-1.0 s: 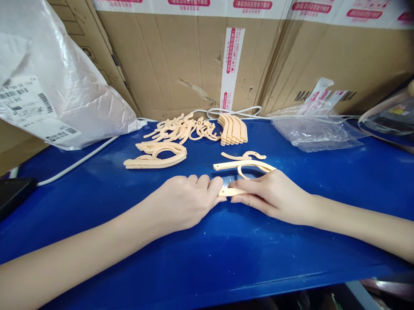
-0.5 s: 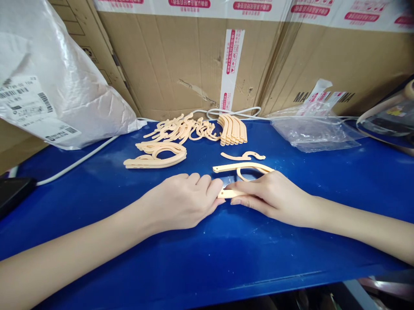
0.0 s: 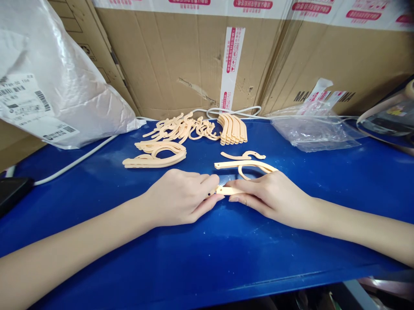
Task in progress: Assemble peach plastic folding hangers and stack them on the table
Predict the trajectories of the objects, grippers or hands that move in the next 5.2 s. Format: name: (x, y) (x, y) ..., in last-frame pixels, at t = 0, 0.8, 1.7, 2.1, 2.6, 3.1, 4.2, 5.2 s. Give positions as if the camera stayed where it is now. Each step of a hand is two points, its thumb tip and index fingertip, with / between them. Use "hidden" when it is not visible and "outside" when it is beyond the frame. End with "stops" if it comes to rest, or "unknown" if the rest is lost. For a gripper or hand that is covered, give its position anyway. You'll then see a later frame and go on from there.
peach plastic folding hanger: (249, 178) (249, 178) (241, 183) (240, 185) (239, 187) (236, 183) (241, 186) (237, 180)
curved peach hanger extension piece: (211, 193) (210, 198) (204, 207) (204, 210) (203, 204) (207, 180) (223, 201) (232, 186)
left hand: (222, 195)/(206, 196) (223, 198)/(207, 199) (220, 204)/(202, 205) (219, 209)/(201, 209) (219, 193)/(209, 195) (221, 183)/(212, 159) (217, 194)/(231, 202) (217, 193)/(228, 191)
right hand: (232, 198)/(229, 195) (234, 200)/(226, 191) (247, 164)/(246, 174) (242, 170)/(244, 177) (242, 171)/(239, 176) (243, 170)/(235, 168) (243, 166)/(237, 162) (240, 169)/(237, 164)

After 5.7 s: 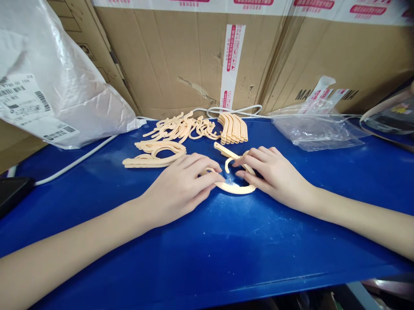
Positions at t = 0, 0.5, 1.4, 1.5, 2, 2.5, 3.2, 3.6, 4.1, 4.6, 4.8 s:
peach plastic folding hanger: (234, 178) (231, 182) (214, 211) (213, 208) (213, 203) (211, 205) (204, 189) (204, 189) (204, 190) (205, 190) (207, 187)
curved peach hanger extension piece: (245, 156) (245, 156) (245, 156) (245, 156) (245, 156) (245, 156) (236, 157) (231, 159) (238, 165) (236, 172) (240, 174)
curved peach hanger extension piece: (223, 179) (215, 171) (215, 182) (217, 180) (222, 178) (220, 177) (215, 171) stops
left hand: (213, 183)/(221, 183) (214, 180)/(201, 189) (221, 192)/(211, 178) (220, 190)/(212, 177) (217, 183)/(220, 178) (215, 183)/(216, 183) (196, 175)/(206, 176) (198, 172)/(202, 175) (198, 173)/(202, 174) (206, 176)/(205, 173) (217, 188)/(206, 175)
right hand: (238, 174)/(235, 168) (237, 189)/(232, 183) (237, 216)/(223, 208) (237, 216)/(223, 205) (235, 209)/(226, 200) (237, 223)/(239, 211) (241, 174)/(239, 171) (241, 172)/(238, 169) (242, 172)/(239, 168) (240, 177)/(239, 174) (238, 178)/(237, 171)

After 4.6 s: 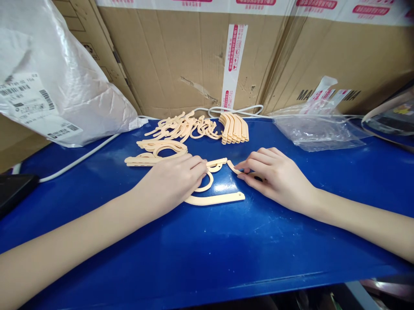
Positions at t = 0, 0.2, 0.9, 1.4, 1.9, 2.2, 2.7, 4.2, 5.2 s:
peach plastic folding hanger: (206, 189) (208, 185) (213, 183) (220, 183) (213, 185) (213, 186) (215, 186) (217, 183) (220, 184)
curved peach hanger extension piece: (237, 171) (241, 173) (240, 172) (255, 177) (254, 177) (256, 179) (252, 185) (242, 176) (246, 180)
left hand: (207, 174)/(206, 172) (218, 186)/(207, 174) (213, 179)/(208, 168) (220, 194)/(217, 189) (215, 191)/(212, 194) (217, 194)/(212, 193) (217, 195)/(212, 197) (218, 190)/(210, 195) (220, 190)/(217, 194)
right hand: (241, 176)/(239, 173) (239, 177)/(238, 170) (245, 177)/(236, 170) (257, 162)/(245, 159) (270, 178)/(267, 187) (272, 179)/(268, 186) (250, 188)/(255, 190) (242, 181)/(237, 182) (236, 187)/(243, 193)

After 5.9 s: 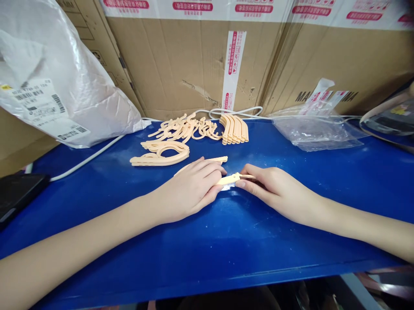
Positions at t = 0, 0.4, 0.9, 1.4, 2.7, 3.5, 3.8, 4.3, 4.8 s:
curved peach hanger extension piece: (247, 177) (247, 176) (247, 179) (245, 182) (244, 182) (242, 184) (244, 185) (249, 185) (249, 185)
right hand: (237, 181)/(243, 188) (236, 184)/(247, 188) (237, 184)/(246, 190) (238, 188)/(248, 191) (237, 187)/(244, 190) (245, 182)/(249, 189) (242, 183)/(243, 180) (240, 189)/(230, 181) (240, 188)/(230, 180)

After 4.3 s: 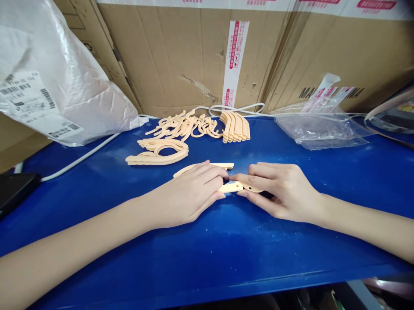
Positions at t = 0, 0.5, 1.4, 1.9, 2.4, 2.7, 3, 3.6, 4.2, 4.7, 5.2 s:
peach plastic folding hanger: (226, 187) (226, 187) (226, 190) (227, 190) (228, 189) (228, 191) (227, 193) (216, 195) (216, 193) (218, 200) (216, 202)
curved peach hanger extension piece: (252, 188) (253, 187) (253, 191) (255, 192) (255, 192) (257, 193) (258, 195) (257, 205) (255, 187) (247, 202) (229, 202)
curved peach hanger extension piece: hidden hidden hidden hidden hidden hidden hidden (225, 162) (219, 158) stops
left hand: (224, 195)/(223, 193) (224, 196)/(225, 193) (225, 196)/(223, 199) (225, 196)/(225, 197) (225, 194)/(225, 197) (225, 197)/(225, 197) (226, 200)/(221, 201) (212, 183)/(226, 180) (211, 178)/(217, 174) (214, 179)/(220, 172) (216, 178)/(220, 172)
right hand: (243, 191)/(232, 182) (243, 191)/(232, 181) (243, 195)/(238, 194) (244, 196)/(247, 199) (244, 195)/(246, 199) (245, 197)/(245, 199) (245, 203)/(242, 193) (249, 225)/(248, 216) (241, 205)/(238, 188) (247, 243)/(238, 204) (249, 235)/(233, 218)

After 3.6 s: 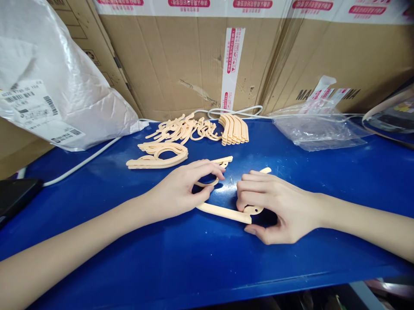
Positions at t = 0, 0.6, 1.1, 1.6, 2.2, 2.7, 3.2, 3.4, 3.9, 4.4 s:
peach plastic folding hanger: (215, 198) (215, 196) (216, 203) (215, 204) (219, 195) (219, 193) (220, 193) (220, 194) (222, 191) (225, 193)
curved peach hanger extension piece: (255, 207) (252, 189) (245, 204) (227, 205) (231, 197) (233, 194) (234, 195) (234, 195) hidden hidden
curved peach hanger extension piece: (223, 164) (217, 161) (216, 161) (215, 160) (216, 160) (216, 161) (216, 161) (216, 161) (215, 162) hidden
left hand: (211, 185)/(224, 183) (210, 181)/(216, 176) (213, 182)/(219, 175) (214, 181)/(219, 175) (215, 183)/(221, 178) (215, 185)/(223, 178) (216, 186)/(225, 178) (216, 185)/(227, 180) (201, 182)/(226, 178) (205, 184)/(227, 182)
right hand: (248, 227)/(247, 218) (239, 207)/(236, 190) (245, 245)/(237, 207) (248, 237)/(232, 220) (254, 210)/(226, 201) (257, 203)/(230, 198) (257, 200)/(232, 198) (256, 200)/(235, 200) (255, 196)/(242, 202) (249, 184)/(244, 197)

